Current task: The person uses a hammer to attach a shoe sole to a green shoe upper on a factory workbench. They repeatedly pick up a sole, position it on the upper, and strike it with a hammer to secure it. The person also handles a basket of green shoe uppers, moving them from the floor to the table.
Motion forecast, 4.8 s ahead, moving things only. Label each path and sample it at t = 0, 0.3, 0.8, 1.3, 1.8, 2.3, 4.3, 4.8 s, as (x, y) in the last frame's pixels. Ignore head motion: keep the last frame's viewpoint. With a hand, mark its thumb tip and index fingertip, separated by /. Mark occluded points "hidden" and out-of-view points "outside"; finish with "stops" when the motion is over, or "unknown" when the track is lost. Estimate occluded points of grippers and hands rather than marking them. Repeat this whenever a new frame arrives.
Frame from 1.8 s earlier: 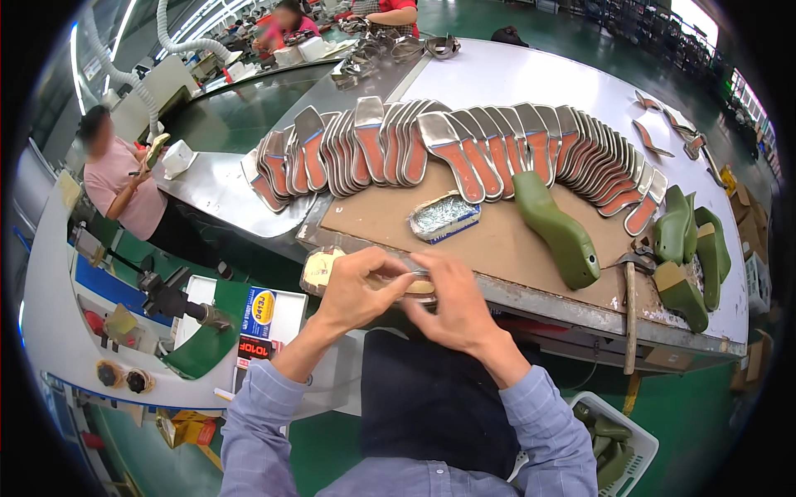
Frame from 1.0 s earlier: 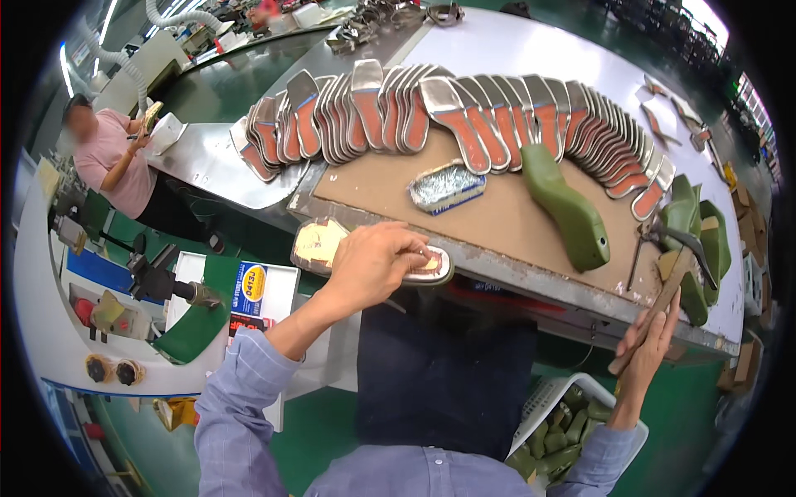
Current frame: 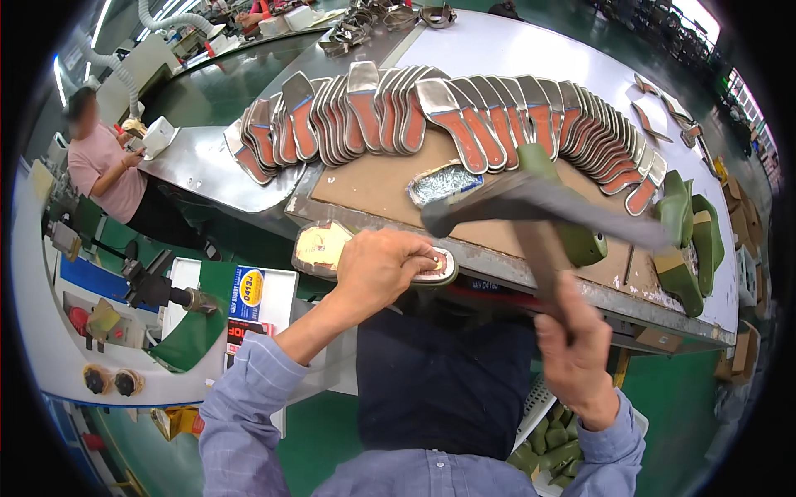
wooden-handled hammer: (545, 255) (559, 255) (538, 282) (564, 238) (564, 257) (639, 260) (622, 270) (622, 270)
green shoe last: (373, 271) (380, 275) (379, 274) (371, 273) (373, 275) (384, 268) hidden (197, 149)
green shoe last: (679, 281) (679, 281) (679, 281) (679, 281) (679, 281) (679, 281) (677, 279) (655, 264)
silver-edged shoe sole: (373, 255) (382, 255) (385, 257) (370, 259) (368, 261) (356, 250) hidden hidden
silver-edged shoe sole: hidden hidden hidden hidden hidden hidden (228, 153) (423, 199)
left hand: (435, 260)/(431, 251) (406, 286)/(412, 232) (399, 289)/(407, 249) (404, 287)/(405, 249) (405, 285)/(405, 250) (409, 271)/(419, 215) (208, 132)/(218, 125) (413, 207)/(412, 186)
right hand: (529, 320)/(530, 274) (557, 313)/(573, 269) (538, 341)/(558, 295) (552, 308)/(570, 265) (548, 313)/(568, 280) (634, 300)/(642, 276) (662, 277)/(685, 268) (652, 301)/(670, 264)

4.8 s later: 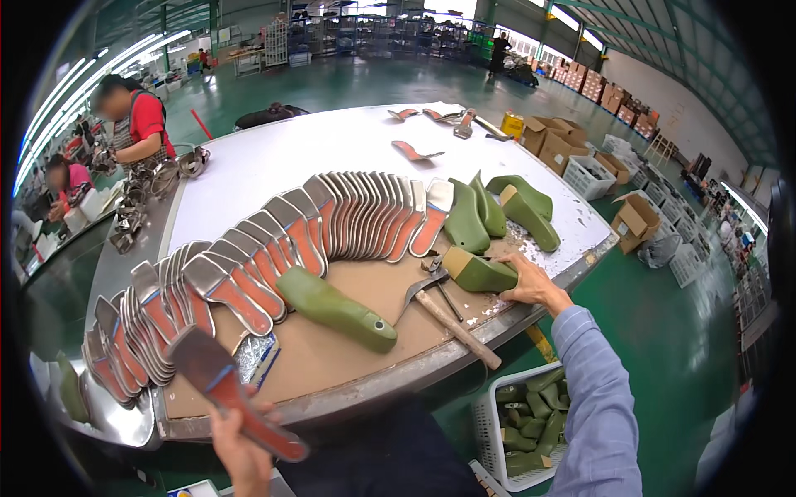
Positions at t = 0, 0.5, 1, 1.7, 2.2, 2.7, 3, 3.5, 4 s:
wooden-handled hammer: (448, 321) (448, 321) (448, 321) (448, 321) (448, 321) (448, 321) (447, 300) (407, 342) (313, 422)
green shoe last: (483, 272) (266, 428) (206, 492) (237, 473) (237, 478) (222, 474) (224, 467) stops
silver-edged shoe sole: (234, 393) (250, 340) (217, 403) (262, 420) (259, 423) (238, 442) stops
left hand: (229, 409)/(222, 383) (239, 407)/(274, 371) (150, 447)/(148, 385) (257, 367)/(254, 361) (246, 354)/(245, 347) (249, 429)/(246, 418) (271, 430)/(269, 426) (274, 433)/(272, 429) (278, 435)/(272, 429)
right hand: (502, 303)/(498, 260) (345, 451)/(346, 378) (315, 443)/(300, 406) (296, 446)/(273, 427) (293, 447)/(270, 430) (367, 403)/(363, 374) (481, 326)/(473, 303) (447, 391)/(443, 354) (380, 451)/(352, 439)

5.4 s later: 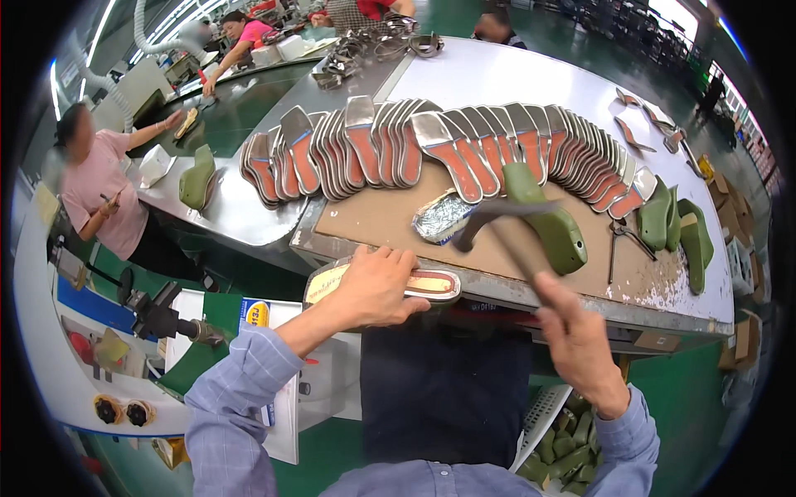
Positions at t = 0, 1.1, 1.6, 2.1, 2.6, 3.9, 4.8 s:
wooden-handled hammer: (522, 248) (627, 284) stops
green shoe last: (383, 302) (383, 265) (210, 184) (211, 175) stops
green shoe last: (547, 220) (547, 220) (537, 204) (544, 206) (474, 131) (398, 306) (390, 299)
silver-edged shoe sole: (382, 285) (333, 293) (260, 223) (225, 183) stops
silver-edged shoe sole: (448, 157) (448, 157) (448, 157) (450, 153) (463, 181) (396, 290) (388, 280)
left hand: (422, 303)/(407, 267) (398, 244)/(380, 197) (202, 200)/(194, 208) (461, 166)/(425, 139) (430, 119)/(459, 115) (442, 216)/(439, 212) (424, 249)/(425, 243)
right hand: (548, 315)/(549, 277) (629, 319)/(634, 299) (564, 254)/(582, 226) (567, 247)/(582, 235) (521, 212)/(531, 177) (422, 316)/(426, 284) (426, 315)/(424, 281)

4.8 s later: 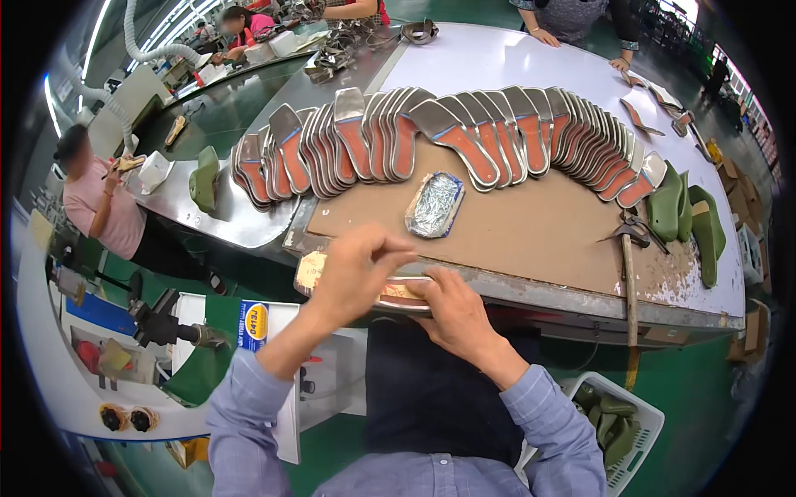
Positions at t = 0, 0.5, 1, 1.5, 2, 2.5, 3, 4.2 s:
wooden-handled hammer: (629, 278) (627, 256) (568, 287) (487, 295) (558, 307) (534, 296) (480, 271) (501, 307)
left hand: (408, 250)/(410, 243) (415, 285)/(417, 277) (415, 291)/(418, 285) (424, 291)/(416, 287) (403, 321)/(405, 278) (405, 320)/(404, 278) (405, 320)/(401, 281) (410, 316)/(405, 242)
right hand: (416, 318)/(412, 283) (627, 299)/(633, 275) (563, 343)/(577, 310) (516, 355)/(513, 312) (557, 364)/(573, 329) (540, 362)/(555, 320) (524, 337)/(519, 299) (501, 362)/(515, 321)

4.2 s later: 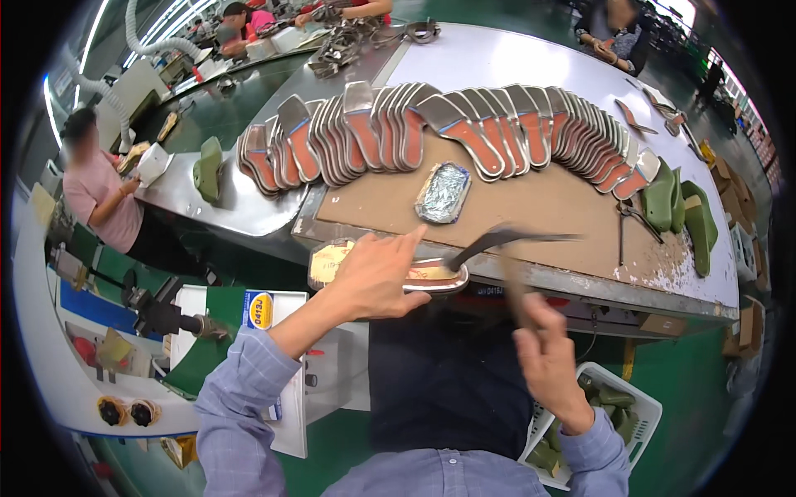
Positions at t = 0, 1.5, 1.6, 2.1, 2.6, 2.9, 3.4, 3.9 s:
wooden-handled hammer: (514, 283) (576, 237) (574, 233) (558, 230) (569, 240) stops
green shoe last: (388, 288) (226, 182) (216, 182) (164, 174) stops
green shoe last: (677, 201) (677, 201) (677, 201) (677, 201) (678, 193) (679, 196) (668, 219) (600, 236)
silver-edged shoe sole: (251, 162) (251, 162) (251, 162) (278, 142) (243, 124) (282, 134) (447, 192) (520, 256)
left hand: (423, 297)/(419, 225) (219, 193)/(202, 206) (209, 188)/(196, 203) (296, 149)/(287, 158) (238, 138)/(235, 139) (219, 152)/(231, 146) (429, 218)/(429, 198) (500, 235)/(518, 236)
right hand: (514, 338)/(526, 298) (587, 276)/(583, 262) (585, 274)/(581, 259) (563, 271)/(563, 260) (652, 219)/(674, 212) (657, 209)/(672, 215) (664, 263)/(684, 240) (604, 296)/(611, 283)

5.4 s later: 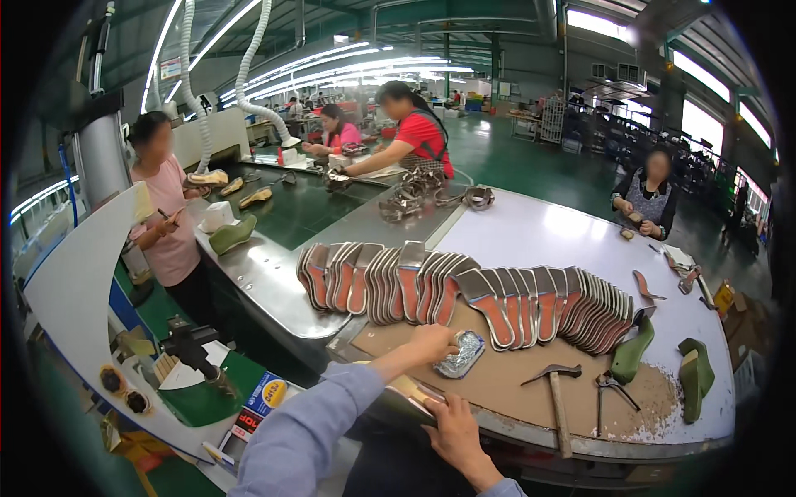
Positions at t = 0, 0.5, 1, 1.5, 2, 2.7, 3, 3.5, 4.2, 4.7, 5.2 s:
wooden-handled hammer: (558, 408) (558, 408) (564, 392) (529, 400) (520, 404) (529, 395) (540, 372) (611, 384) (522, 414) (484, 421) (526, 403)
green shoe last: (408, 405) (394, 394) (402, 399) (404, 401) (400, 404) (396, 408) (391, 407) (396, 408) (398, 408) (397, 412) (408, 414)
silver-edged shoe sole: (408, 388) (390, 382) (398, 392) (399, 392) (397, 394) (397, 399) (396, 398) (400, 398) (396, 397) stops
left hand: (455, 351)/(456, 347) (435, 387)/(440, 377) (439, 401)/(438, 400) (443, 405)/(443, 401) (426, 417)/(434, 383) (431, 422)/(425, 392) (430, 422)/(423, 392) (432, 422)/(425, 391) (430, 422)/(423, 389) stops
right hand: (426, 428)/(429, 402) (428, 425)/(429, 398) (572, 420)/(575, 402) (527, 452)/(539, 424) (519, 458)/(535, 426) (518, 453)/(529, 426) (544, 436)/(561, 404) (545, 454)/(572, 424) (498, 462)/(518, 438) (474, 466)/(498, 440) (522, 443)/(528, 422)

